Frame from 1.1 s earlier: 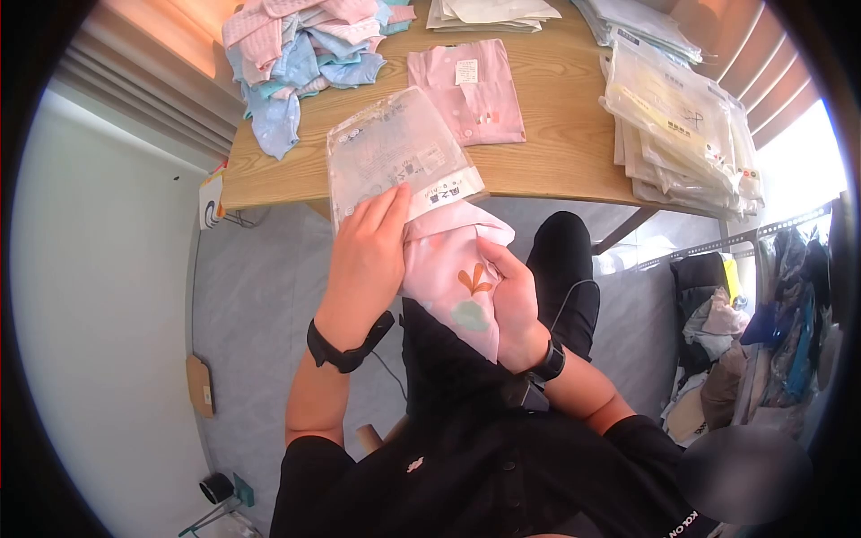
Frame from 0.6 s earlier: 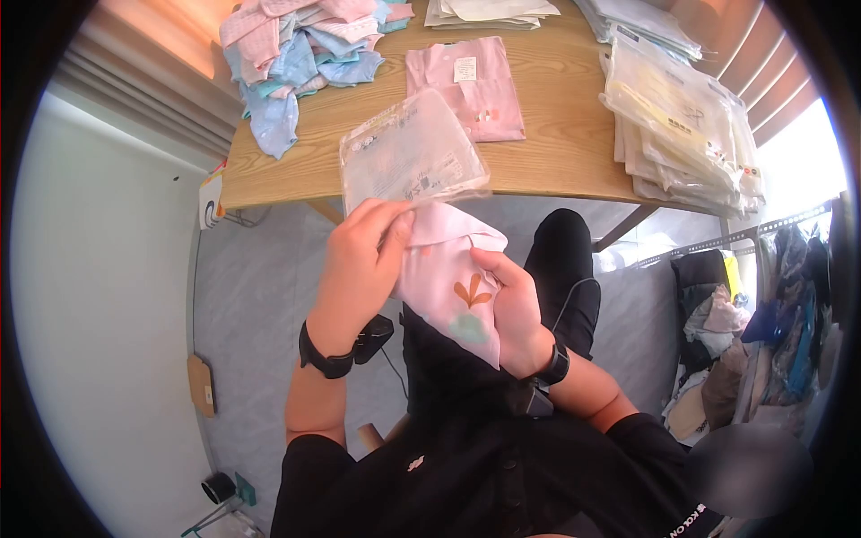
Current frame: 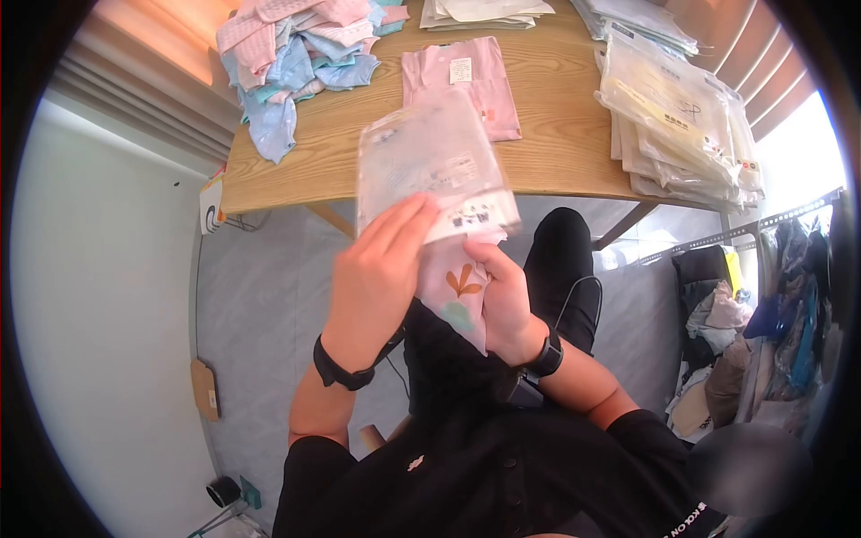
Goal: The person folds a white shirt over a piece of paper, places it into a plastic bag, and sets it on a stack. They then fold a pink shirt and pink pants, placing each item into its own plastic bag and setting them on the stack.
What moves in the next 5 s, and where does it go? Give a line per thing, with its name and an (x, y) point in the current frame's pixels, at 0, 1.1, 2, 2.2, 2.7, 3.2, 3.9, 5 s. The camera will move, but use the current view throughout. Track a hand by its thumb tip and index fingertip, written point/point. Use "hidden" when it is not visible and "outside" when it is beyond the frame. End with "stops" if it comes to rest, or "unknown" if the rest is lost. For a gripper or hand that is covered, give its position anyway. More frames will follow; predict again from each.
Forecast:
clear plastic bag with white header: (430, 169) (402, 151) (409, 131) (405, 125) (400, 118) (388, 128) (403, 138) (342, 195)
folded pink pants with leaf print: (453, 276) (404, 181) (413, 165) (408, 153) (407, 133) (392, 119) (406, 126) (346, 183)
folded pink shirt with white tag: (464, 81) (464, 81) (464, 81) (464, 81) (464, 81) (464, 81) (464, 81) (442, 89)
left hand: (412, 241)/(431, 205) (381, 234)/(334, 204) (379, 200)/(389, 183) (377, 189)/(378, 169) (366, 194)/(362, 166) (365, 209)/(367, 184) (380, 218)/(379, 177) (264, 244)/(272, 220)
right hand: (473, 242)/(437, 231) (425, 177)/(420, 158) (412, 150)/(413, 129) (409, 149)/(407, 130) (411, 149)/(412, 132) (398, 122)/(403, 90) (412, 154)/(407, 133) (490, 99)/(495, 97)

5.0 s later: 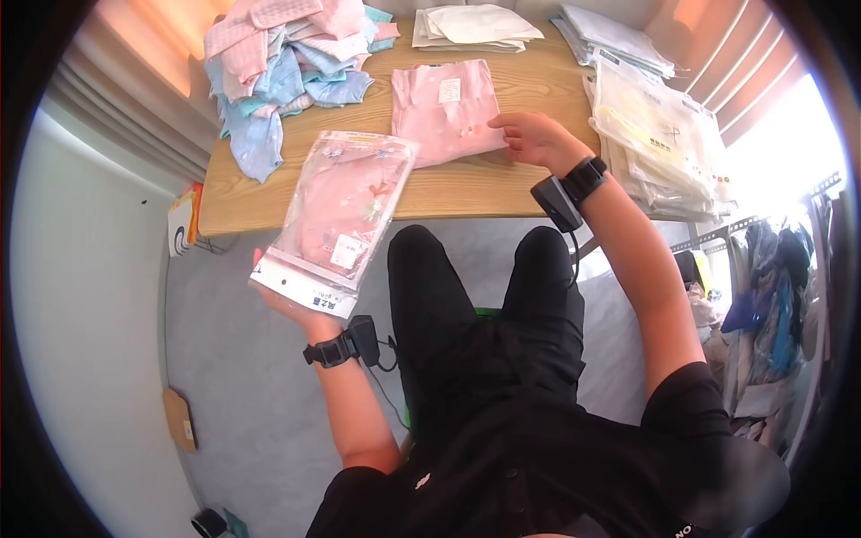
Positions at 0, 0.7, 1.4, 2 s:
clear plastic bag with white header: (339, 218) (335, 202) (352, 193) (358, 196)
folded pink pants with leaf print: (343, 206) (331, 190) (351, 176) (355, 181)
folded pink shirt with white tag: (447, 112) (478, 167) (496, 187) (506, 203)
left hand: (258, 272)/(264, 244) (294, 264)/(282, 254) (385, 267)/(395, 230) (439, 245)/(447, 229)
right hand: (491, 123)/(495, 121) (484, 200)/(475, 200) (500, 233)/(481, 235) (515, 253)/(500, 258)

